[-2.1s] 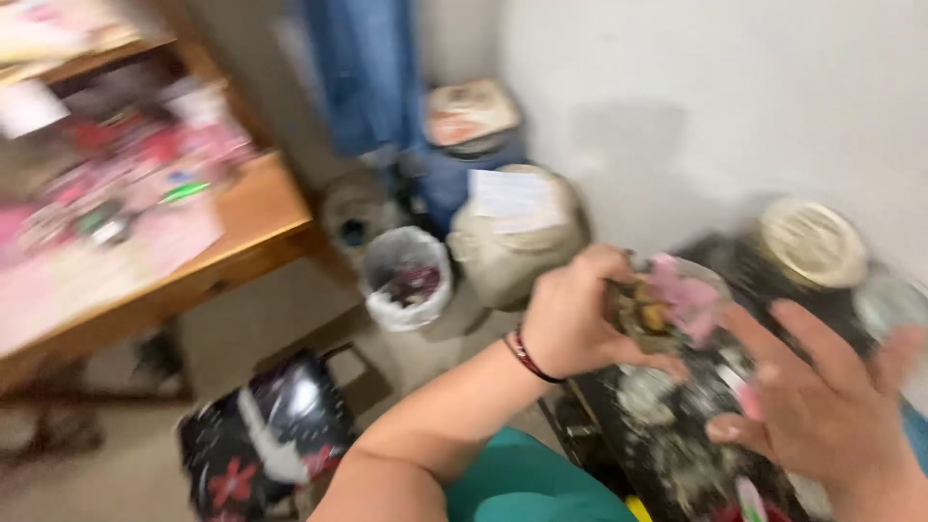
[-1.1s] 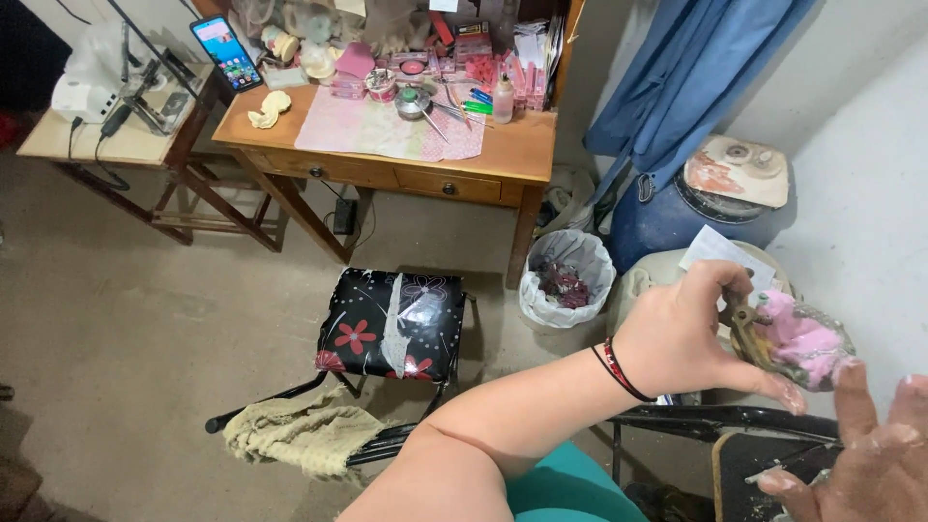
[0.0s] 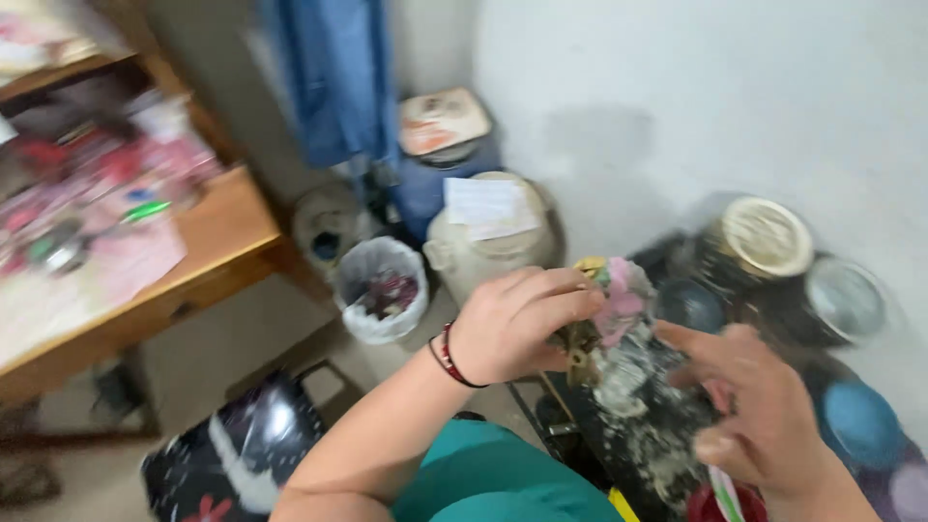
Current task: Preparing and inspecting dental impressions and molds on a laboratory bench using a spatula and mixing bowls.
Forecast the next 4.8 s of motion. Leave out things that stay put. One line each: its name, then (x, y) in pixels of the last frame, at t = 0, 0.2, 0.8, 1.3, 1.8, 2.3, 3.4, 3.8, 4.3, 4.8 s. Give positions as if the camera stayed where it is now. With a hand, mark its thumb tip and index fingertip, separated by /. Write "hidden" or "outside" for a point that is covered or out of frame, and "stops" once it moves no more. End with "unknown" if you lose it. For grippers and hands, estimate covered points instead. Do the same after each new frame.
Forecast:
brass articulator with pink and yellow dental cast: (609, 307) (677, 315) (805, 373) (787, 370) (783, 356) (687, 400) stops
left hand: (588, 348)/(594, 298) (638, 355)/(670, 314) (740, 404)/(802, 363) (745, 388)/(785, 349) (767, 404)/(771, 297) (656, 403)/(704, 358) outside outside outside outside
right hand: (711, 443)/(676, 357) (693, 452)/(682, 333) (731, 495)/(760, 399) (795, 514)/(887, 435) outside outside outside outside outside outside

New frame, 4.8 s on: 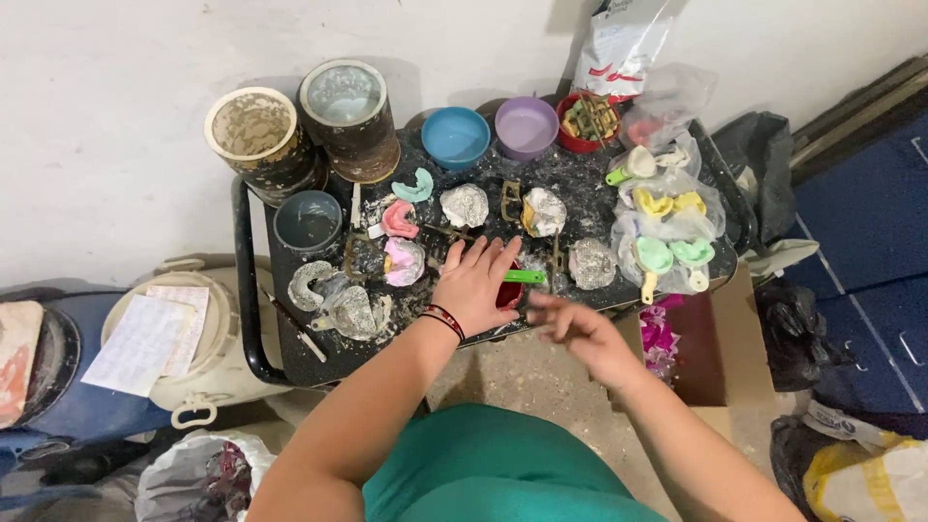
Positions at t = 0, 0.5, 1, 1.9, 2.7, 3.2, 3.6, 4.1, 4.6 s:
green plastic spatula: (522, 277) (522, 277) (522, 277) (523, 295) (563, 318) (519, 297) (548, 314) (530, 298) (540, 299)
left hand: (513, 314)/(515, 238) (509, 306)/(513, 236) (477, 282)/(441, 210) (510, 326)/(492, 235) (514, 309)/(506, 236) (517, 306)/(510, 232) (516, 303)/(509, 234) (525, 324)/(512, 233) (520, 299)/(513, 231)
right hand: (564, 345)/(562, 338) (534, 355)/(528, 357) (537, 289)/(513, 264) (546, 323)/(536, 294) (589, 355)/(577, 330) (534, 298)/(535, 318) (578, 325)/(580, 338) (560, 323)/(550, 301) (585, 350)/(560, 312)

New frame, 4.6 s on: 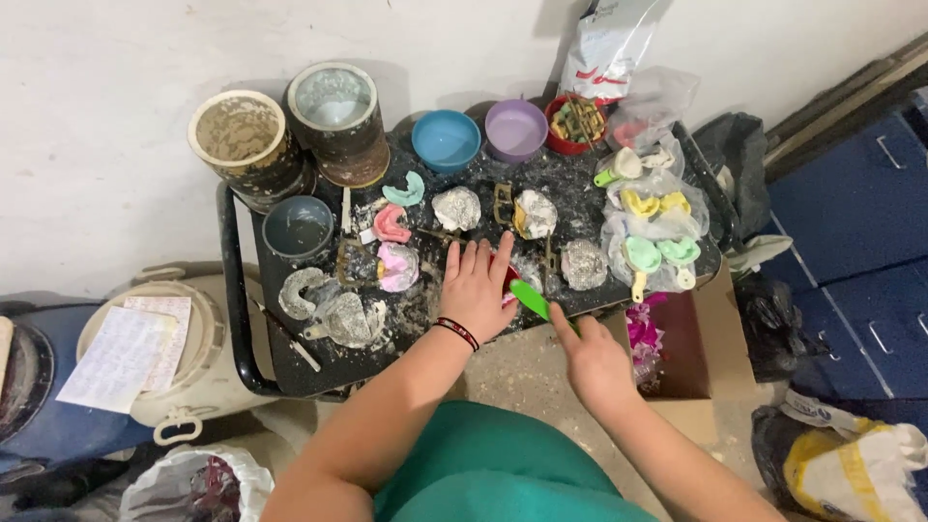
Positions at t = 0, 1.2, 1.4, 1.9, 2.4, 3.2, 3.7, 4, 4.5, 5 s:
brass articulator with foil-covered dental cast: (576, 264) (576, 264) (576, 264) (576, 264) (576, 264) (584, 263) (630, 259) (636, 273) (624, 283) (622, 266)
red mixing bowl: (503, 284) (473, 265) (470, 262) (482, 266) (503, 280) (494, 280) stops
green plastic spatula: (534, 302) (506, 272) (494, 282) (513, 322) (680, 285) (726, 272) (739, 229) (705, 239) (693, 263) (719, 267)
left hand: (514, 302)/(507, 234) (456, 266)/(467, 229) (477, 270)/(473, 227) (453, 255)/(468, 241) (502, 254)/(492, 234) (568, 252)/(555, 260) (617, 240)/(606, 220) (630, 243)/(626, 219) (610, 249)/(613, 229) (607, 265)/(628, 234)
right hand: (578, 350)/(553, 314) (554, 315)/(543, 283) (521, 321)/(529, 292) (534, 351)/(514, 358) (674, 302)/(660, 316) (708, 296)/(709, 326) (723, 273)/(707, 255) (703, 268)/(698, 243) (702, 286)/(695, 263) (741, 295)/(716, 276)

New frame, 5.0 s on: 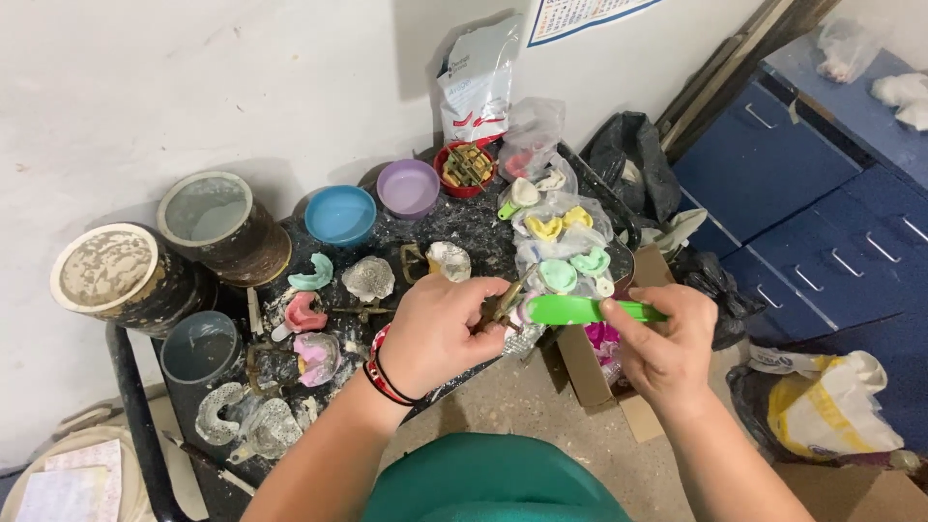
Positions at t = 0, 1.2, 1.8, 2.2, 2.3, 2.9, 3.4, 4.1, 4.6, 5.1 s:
brass articulator with foil-covered dental cast: (513, 318) (520, 309) (509, 313) (503, 305) (501, 302) (499, 305) (503, 306) (503, 292) (507, 311) (501, 309)
green plastic spatula: (583, 310) (567, 292) (547, 303) (533, 317) (537, 321) (566, 312) (567, 304) (618, 289) (647, 305) (576, 317)
left hand: (494, 325)/(505, 289) (515, 303)/(500, 280) (511, 300)/(496, 279) (498, 279)/(484, 270) (499, 277)/(486, 271) (498, 279)/(484, 274) (506, 277)/(489, 271) (476, 277)/(473, 287) (484, 298)/(471, 296) (451, 290)/(451, 285)
right hand: (634, 312)/(603, 302) (622, 303)/(600, 281) (616, 301)/(577, 289) (592, 323)/(563, 303) (593, 318)/(561, 303) (610, 311)/(584, 302) (608, 306)/(582, 297) (643, 319)/(640, 292) (653, 334)/(655, 315) (586, 340)/(574, 324)

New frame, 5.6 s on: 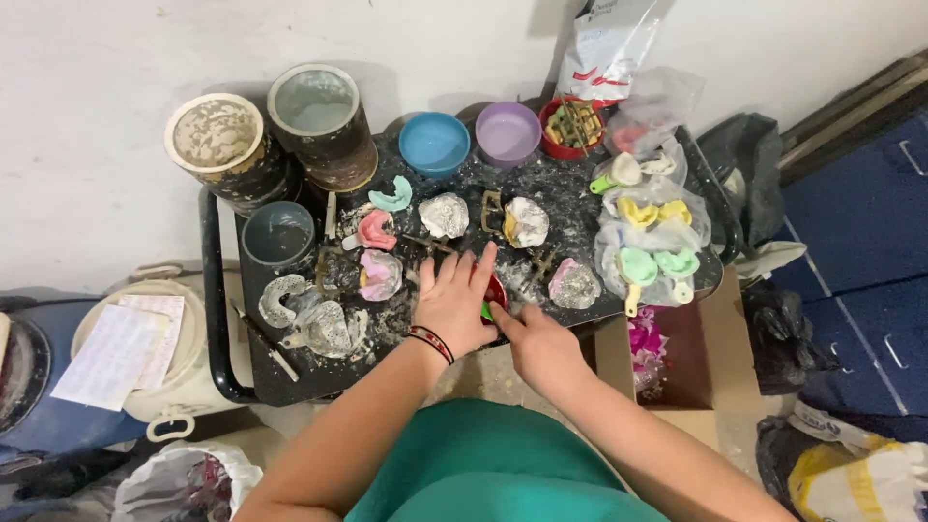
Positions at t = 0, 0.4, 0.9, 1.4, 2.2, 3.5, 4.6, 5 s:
red mixing bowl: (489, 297) (484, 302) (492, 301) (483, 303) (489, 301) outside outside outside
green plastic spatula: (489, 312) (525, 330) (503, 313) (557, 294) (535, 287) outside (920, 337) outside
left hand: (492, 326)/(491, 245) (491, 320)/(485, 249) (499, 322)/(493, 246) (514, 329)/(481, 250) (454, 279)/(474, 261) (870, 399)/(880, 361) outside outside
right hand: (518, 334)/(496, 307) (587, 368)/(549, 333) (514, 314)/(514, 320) (581, 320)/(572, 321) (538, 320)/(530, 315) outside outside outside

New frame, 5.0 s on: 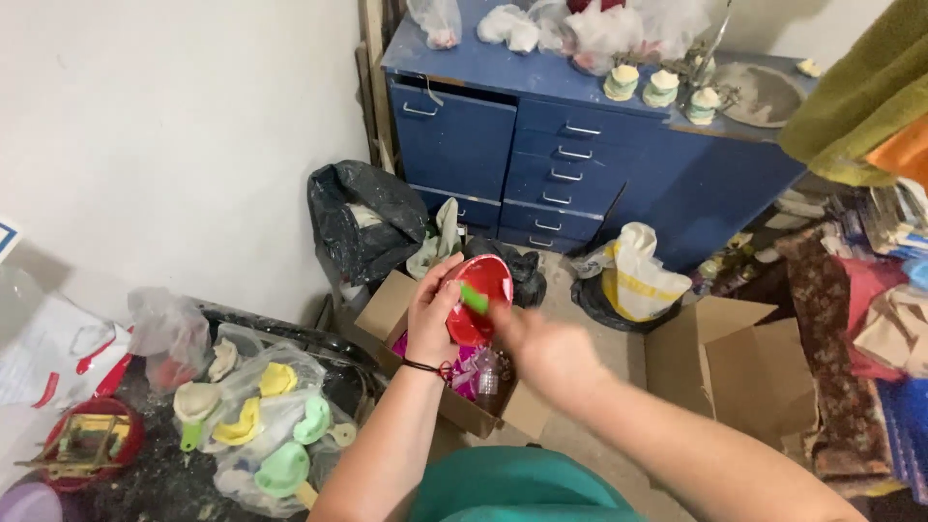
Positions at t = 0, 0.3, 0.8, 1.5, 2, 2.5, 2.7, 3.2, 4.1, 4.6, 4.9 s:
red mixing bowl: (477, 299) (493, 281) (523, 288) (489, 270) (479, 296) (471, 297) (484, 298) (471, 289) (413, 352) (380, 484) outside
green plastic spatula: (476, 300) (492, 295) (534, 256) (518, 303) (529, 322) (541, 297) (523, 277) (484, 344) (504, 316) (438, 387) outside
left hand: (458, 282)/(455, 260) (481, 269)/(472, 249) (532, 279)/(516, 246) (462, 252)/(473, 235) (464, 254)/(472, 257) (461, 266)/(457, 262) (498, 282)/(480, 256) (456, 285)/(450, 257) (368, 356)/(378, 333) outside/(342, 480) outside
right hand: (516, 344)/(494, 315) (545, 332)/(513, 305) (582, 259)/(550, 239) (548, 318)/(529, 310) (554, 319)/(535, 307) (576, 299)/(552, 290) (563, 287)/(542, 273) (511, 363)/(487, 358) (529, 327)/(529, 323) (453, 428)/(446, 436) outside

